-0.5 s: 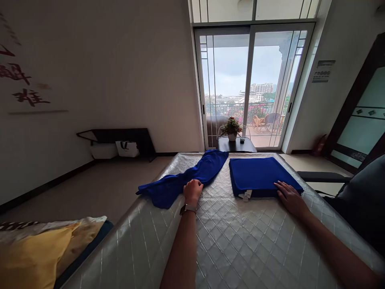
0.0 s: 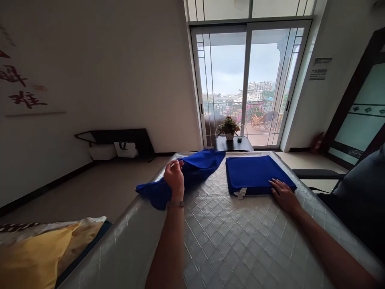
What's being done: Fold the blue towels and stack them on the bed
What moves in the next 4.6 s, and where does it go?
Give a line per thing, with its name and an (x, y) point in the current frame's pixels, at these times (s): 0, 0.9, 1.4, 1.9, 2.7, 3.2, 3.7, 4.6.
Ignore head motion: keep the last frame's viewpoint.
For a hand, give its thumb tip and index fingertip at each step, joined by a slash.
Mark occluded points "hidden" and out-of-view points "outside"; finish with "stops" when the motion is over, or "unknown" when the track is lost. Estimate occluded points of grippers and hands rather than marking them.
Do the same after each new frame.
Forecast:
blue towel: (185, 175) outside hidden hidden hidden hidden hidden outside
left hand: (176, 162)/(178, 159) (186, 194)/(185, 195) (189, 288)/(190, 262) outside (112, 204)/(121, 203) unknown
right hand: (272, 189)/(269, 182) (255, 208)/(249, 203) (203, 288)/(221, 288) (290, 241)/(284, 218) (363, 242)/(361, 226) unknown

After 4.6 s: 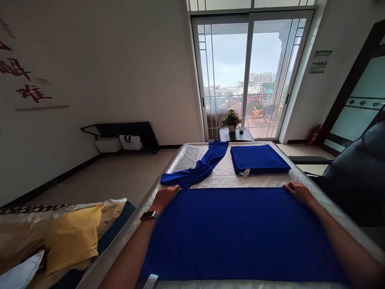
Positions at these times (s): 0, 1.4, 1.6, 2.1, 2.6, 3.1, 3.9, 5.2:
left hand: (180, 190)/(179, 192) (176, 192)/(177, 192) (174, 190)/(175, 191) (184, 198)/(186, 191) (183, 201)/(183, 190) (183, 200)/(182, 189) (191, 201)/(190, 190) unknown
right hand: (284, 185)/(288, 190) (284, 186)/(287, 190) (284, 185)/(287, 188) (267, 183)/(267, 183) (187, 206)/(191, 194) (245, 200)/(246, 189) (292, 195)/(295, 187) (278, 196)/(277, 187)

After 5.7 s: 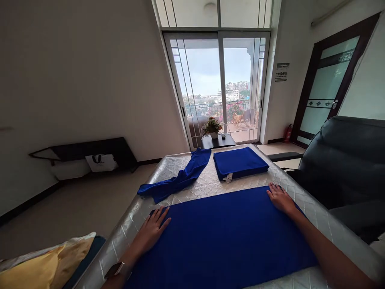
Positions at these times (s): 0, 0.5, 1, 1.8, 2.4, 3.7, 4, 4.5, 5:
left hand: (168, 220)/(168, 208) (167, 264)/(169, 244) (153, 283)/(155, 258) (157, 286)/(156, 260) (157, 229)/(162, 218) (162, 221)/(162, 210) stops

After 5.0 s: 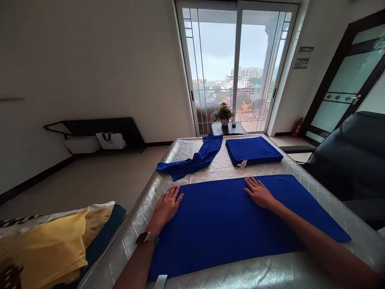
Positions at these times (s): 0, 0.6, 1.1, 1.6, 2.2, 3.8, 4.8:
left hand: (182, 196)/(179, 186) (182, 193)/(178, 185) (184, 239)/(185, 219) (183, 248)/(182, 225) (183, 249)/(181, 225) (182, 247)/(179, 225) (205, 221)/(206, 210)
right hand: (245, 189)/(245, 179) (284, 181)/(286, 174) (285, 181)/(287, 174) (252, 204)/(248, 192) (210, 246)/(210, 218) (225, 197)/(226, 185) (292, 173)/(289, 174)

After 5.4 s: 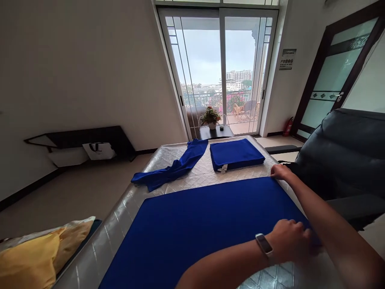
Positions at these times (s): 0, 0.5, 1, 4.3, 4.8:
blue towel: (217, 225) (216, 223) (213, 230) (179, 207) (194, 210)
right hand: (272, 177)/(271, 177) (272, 176)/(271, 175) (268, 176)/(270, 176) (238, 154)/(239, 150) (248, 143)/(245, 144)

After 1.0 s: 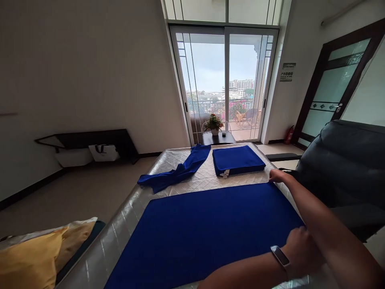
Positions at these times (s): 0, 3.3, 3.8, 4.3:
blue towel: (215, 230) (187, 204) (200, 207) (243, 197)
right hand: (269, 181)/(270, 182) (241, 157)/(242, 155) (249, 149)/(247, 150) (270, 143)/(264, 142)

